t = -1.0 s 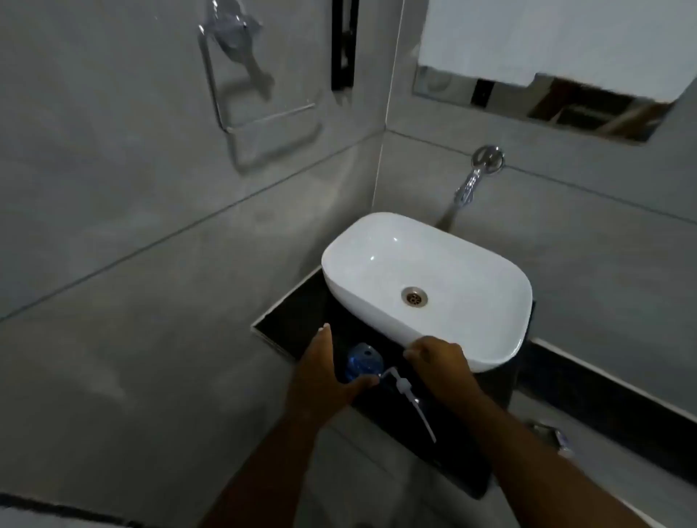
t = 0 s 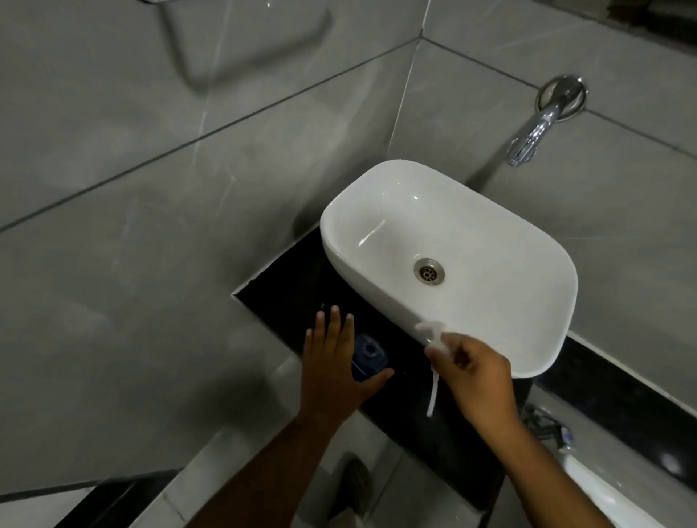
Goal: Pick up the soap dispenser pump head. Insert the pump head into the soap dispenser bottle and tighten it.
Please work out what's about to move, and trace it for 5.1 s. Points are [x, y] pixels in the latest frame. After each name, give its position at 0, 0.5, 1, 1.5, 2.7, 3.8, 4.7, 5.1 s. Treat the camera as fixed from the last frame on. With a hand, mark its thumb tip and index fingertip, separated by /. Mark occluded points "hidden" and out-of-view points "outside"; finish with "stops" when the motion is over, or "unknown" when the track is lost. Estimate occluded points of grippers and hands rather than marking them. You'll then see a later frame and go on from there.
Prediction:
white pump head with tube: [435, 339] [393, 307] [369, 347] [365, 347] [362, 339] [364, 346] [365, 336] [366, 334]
left hand: [392, 367]/[348, 317] [389, 372]/[346, 315] [380, 382]/[347, 321] [387, 381]/[345, 319] [390, 378]/[349, 320] stops
right hand: [429, 352]/[439, 358] [389, 319]/[395, 291] [370, 358]/[358, 329] [359, 354]/[365, 341] [359, 352]/[379, 349] [364, 364]/[361, 338] [357, 351]/[376, 346] [360, 347]/[379, 346]

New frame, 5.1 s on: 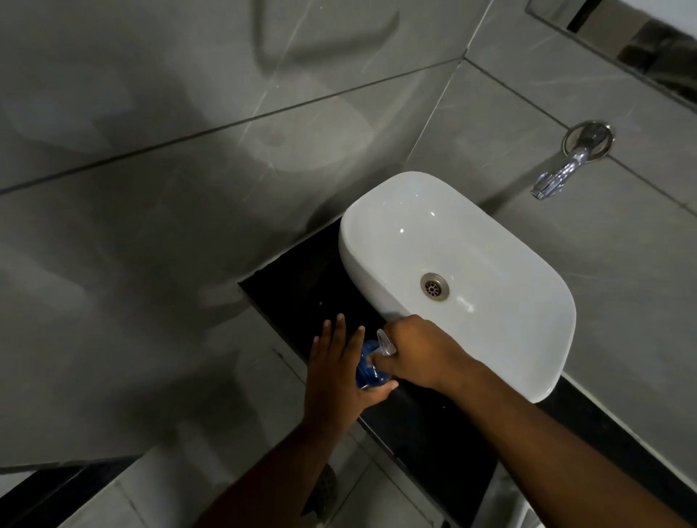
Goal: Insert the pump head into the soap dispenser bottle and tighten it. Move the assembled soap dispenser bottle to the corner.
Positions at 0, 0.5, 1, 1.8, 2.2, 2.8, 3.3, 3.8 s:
white pump head with tube: [386, 344] [385, 349] [383, 351] [386, 351] [387, 351] [389, 357] [389, 357] [317, 279]
blue soap dispenser bottle: [371, 367] [370, 365] [369, 368] [371, 368] [372, 369] [379, 368] [372, 369] [305, 296]
left hand: [395, 387]/[361, 330] [391, 392]/[363, 337] [390, 389]/[365, 336] [394, 388]/[363, 328] [393, 389]/[369, 337] [401, 384]/[367, 332] [375, 408]/[353, 338] [311, 326]/[287, 280]
right hand: [373, 355]/[394, 357] [378, 362]/[388, 359] [370, 369]/[381, 361] [368, 365]/[381, 360] [369, 359]/[384, 359] [398, 363]/[372, 346] [382, 389]/[385, 361] [314, 304]/[313, 293]

